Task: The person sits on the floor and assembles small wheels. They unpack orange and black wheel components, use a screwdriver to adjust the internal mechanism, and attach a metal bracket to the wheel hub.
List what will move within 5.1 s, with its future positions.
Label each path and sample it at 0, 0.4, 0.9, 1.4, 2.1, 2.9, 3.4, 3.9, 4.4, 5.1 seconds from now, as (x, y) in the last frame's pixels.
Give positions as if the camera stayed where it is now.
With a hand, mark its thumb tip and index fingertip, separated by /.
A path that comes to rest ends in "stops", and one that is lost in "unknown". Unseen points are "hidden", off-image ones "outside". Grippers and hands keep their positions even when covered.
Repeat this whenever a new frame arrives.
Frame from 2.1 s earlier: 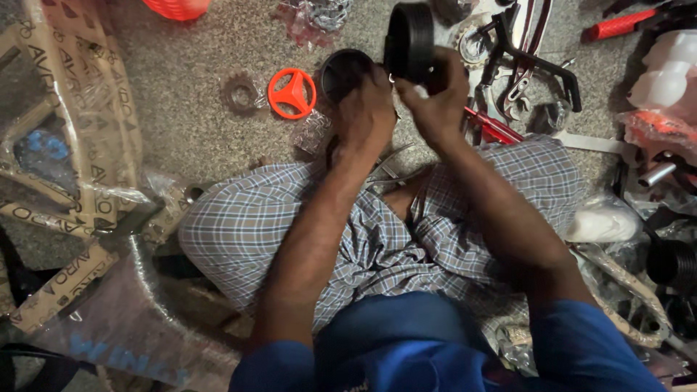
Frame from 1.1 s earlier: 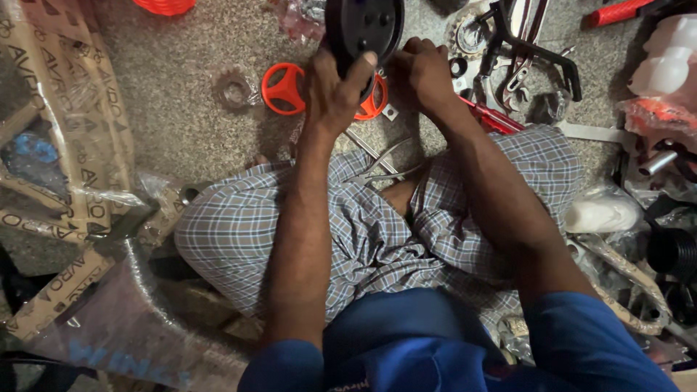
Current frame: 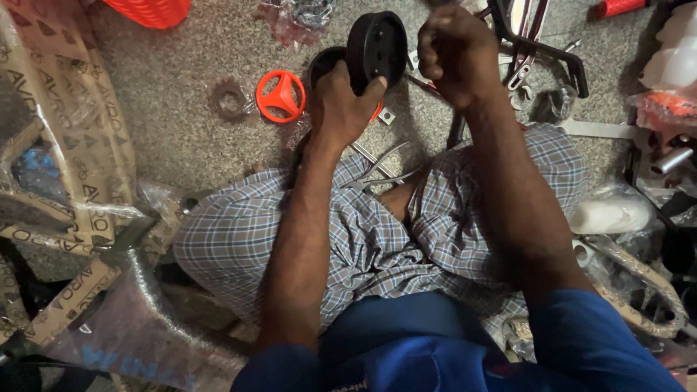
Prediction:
black plastic wheel on a metal bracket: (377, 51) (381, 54) (379, 52) (381, 55) (382, 49) (384, 52) (388, 62) (386, 64) (390, 84) (386, 88)
small metal washer: (416, 41) (386, 56) (385, 55) (389, 57) (384, 52) (385, 56) (388, 65) (388, 66) (390, 83) hidden
left hand: (382, 81)/(359, 79) (391, 85)/(364, 81) (389, 83)/(367, 80) (390, 87)/(362, 87) (386, 78)/(363, 78) (355, 51)/(369, 89) (355, 55)/(373, 91) (366, 57)/(367, 90) (355, 56)/(363, 91) (361, 61)/(362, 114)
right hand: (438, 26)/(430, 30) (392, 53)/(394, 49) (389, 61)/(393, 47) (390, 65)/(398, 47) (418, 52)/(417, 34) (434, 25)/(428, 25) (447, 36)/(441, 20) (437, 47)/(433, 28) (432, 65)/(433, 49) (393, 91)/(392, 83)

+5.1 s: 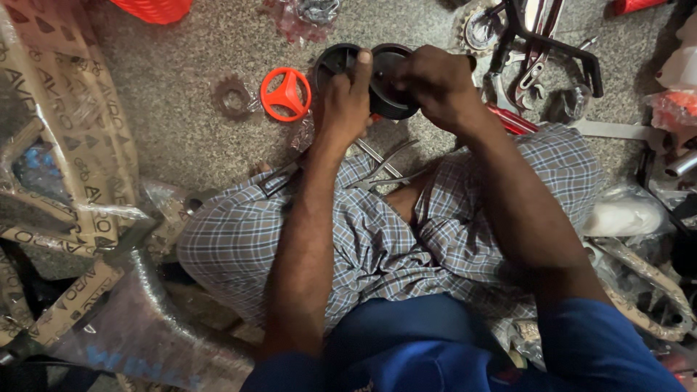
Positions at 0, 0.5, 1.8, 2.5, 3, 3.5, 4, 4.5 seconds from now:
black plastic wheel on a metal bracket: (392, 81) (392, 81) (397, 61) (379, 62) (380, 64) (378, 62) (390, 67) (393, 77)
small metal washer: hidden hidden (403, 64) (378, 65) (381, 66) (378, 64) (390, 69) (393, 78)
thin metal cotter pin: hidden hidden (394, 55) (368, 60) (371, 62) (367, 59) hidden hidden
left hand: (367, 53)/(367, 108) (370, 54)/(369, 105) (385, 73)/(376, 65) (355, 52)/(360, 54) (360, 63)/(362, 60) (352, 55)/(354, 58) (375, 60)/(369, 66) (367, 54)/(373, 53)
right hand: (400, 84)/(398, 76) (396, 84)/(394, 80) (413, 58)/(412, 40) (413, 51)/(410, 33) (410, 54)/(409, 32) (409, 54)/(407, 31) (411, 50)/(417, 25) (395, 71)/(389, 48)

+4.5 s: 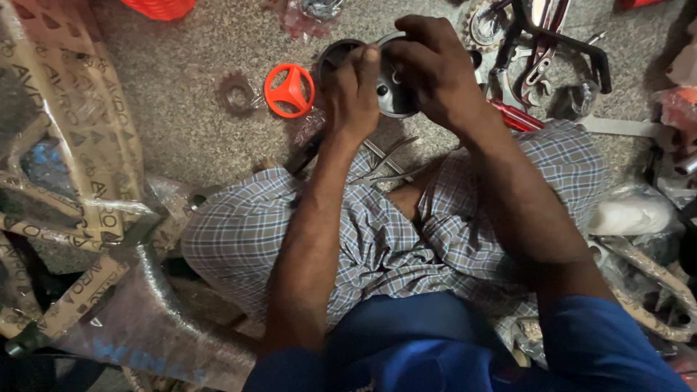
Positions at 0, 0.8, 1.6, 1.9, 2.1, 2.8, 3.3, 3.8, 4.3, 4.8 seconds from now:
black plastic wheel on a metal bracket: (396, 75) (403, 89) (386, 182) (384, 232) (386, 259) (406, 336) (453, 381) outside outside (436, 359)
small metal washer: (397, 76) (403, 90) (386, 184) (384, 235) (385, 260) hidden hidden hidden outside (436, 359)
thin metal cotter pin: hidden hidden (385, 180) (383, 238) (384, 258) hidden hidden hidden outside hidden
left hand: (370, 52)/(376, 51) (383, 56)/(387, 62) (378, 184)/(373, 143) (373, 242)/(371, 196) (382, 266)/(381, 220) (392, 341)/(387, 268) (435, 388)/(444, 307) outside/(438, 358) outside/(404, 374) (418, 343)/(423, 280)
right hand: (398, 69)/(392, 46) (402, 82)/(395, 70) (394, 183)/(384, 173) (390, 253)/(377, 242) (397, 274)/(382, 264) (425, 336)/(408, 332) (478, 391)/(459, 376) outside outside (471, 376)/(448, 383)

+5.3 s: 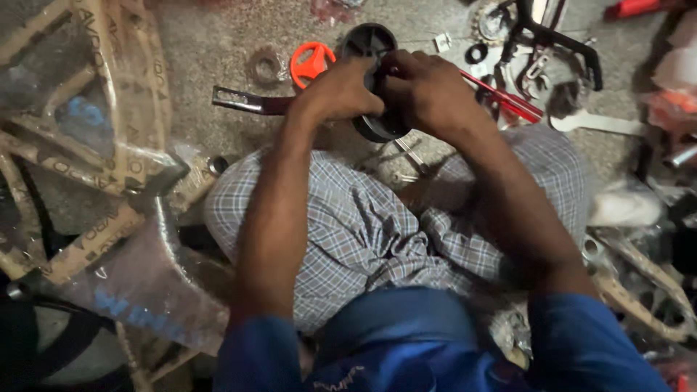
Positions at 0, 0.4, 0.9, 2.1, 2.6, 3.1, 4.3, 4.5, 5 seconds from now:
black plastic wheel on a metal bracket: (383, 102) (380, 99) (377, 84) (386, 108) (380, 105) (378, 102) (373, 95) stops
small metal washer: (387, 205) (381, 144) (376, 86) (385, 110) (380, 107) hidden (374, 97) stops
left hand: (377, 107)/(380, 78) (374, 109)/(372, 81) (371, 93)/(362, 55) (381, 117)/(379, 89) (373, 115)/(374, 76) (372, 111)/(374, 73) (366, 104)/(365, 74) stops
right hand: (392, 108)/(385, 90) (391, 114)/(381, 85) (394, 78)/(400, 46) (391, 100)/(383, 93) (384, 98)/(382, 86) (382, 91)/(380, 82) (384, 93)/(374, 76) (383, 93)/(371, 79) (385, 96)/(376, 83)

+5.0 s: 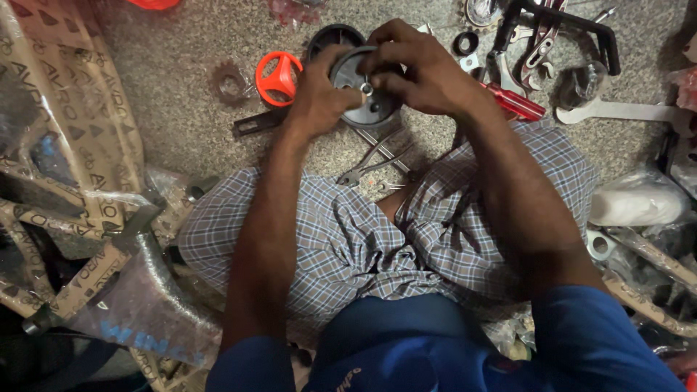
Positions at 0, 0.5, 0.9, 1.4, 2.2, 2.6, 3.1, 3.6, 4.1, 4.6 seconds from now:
black plastic wheel on a metal bracket: (365, 87) (368, 90) (372, 86) (369, 70) (369, 77) (372, 79) (371, 79) (371, 82) (368, 82) (365, 74)
small metal washer: (366, 88) (369, 92) (370, 83) (371, 72) (370, 81) (373, 82) (372, 83) (371, 85) (369, 86) (365, 76)
thin metal cotter pin: (366, 78) (367, 72) (368, 66) (369, 60) (365, 69) hidden hidden hidden (368, 75) (364, 65)
left hand: (358, 98)/(354, 54) (360, 102)/(361, 55) (365, 94)/(359, 48) (360, 80)/(347, 34) (363, 85)/(353, 47) (364, 87)/(357, 51) (365, 84)/(361, 51) (371, 92)/(360, 48) (363, 95)/(357, 52) (360, 83)/(349, 41)
right hand: (378, 85)/(368, 70) (375, 83)/(373, 72) (372, 76)/(376, 68) (382, 58)/(383, 51) (375, 69)/(366, 51) (374, 72)/(367, 55) (377, 71)/(377, 59) (376, 73)/(379, 62) (379, 76)/(373, 62) (376, 67)/(377, 52)

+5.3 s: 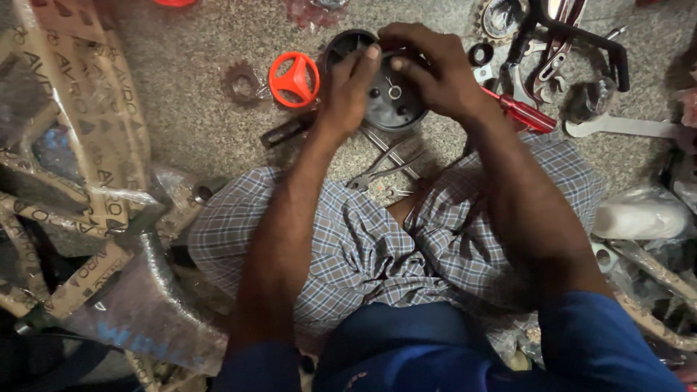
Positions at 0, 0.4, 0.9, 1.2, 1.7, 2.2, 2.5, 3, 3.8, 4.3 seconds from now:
black plastic wheel on a metal bracket: (394, 89) (386, 81) (388, 78) (387, 71) (380, 66) (378, 61) (377, 62) (379, 63) (380, 64) (375, 60)
small metal washer: (394, 93) (385, 83) (386, 77) (387, 74) (380, 69) (378, 63) (378, 64) (380, 65) (381, 66) (376, 62)
thin metal cotter pin: (390, 82) (381, 73) (391, 69) (398, 65) (410, 60) (396, 69) hidden hidden hidden (385, 70)
left hand: (369, 51)/(380, 62) (361, 46)/(363, 64) (375, 57)/(369, 52) (364, 55)/(366, 50) (359, 52)/(363, 45) (366, 59)/(361, 48) (366, 62)/(364, 44) (368, 61)/(363, 45) (369, 62)/(366, 46) (368, 64)/(358, 49)
right hand: (394, 60)/(389, 29) (400, 73)/(404, 59) (384, 72)/(389, 56) (426, 25)/(435, 26) (421, 62)/(425, 56) (399, 80)/(405, 71) (401, 83)/(407, 72) (398, 90)/(407, 81) (397, 87)/(411, 82) (392, 85)/(397, 73)

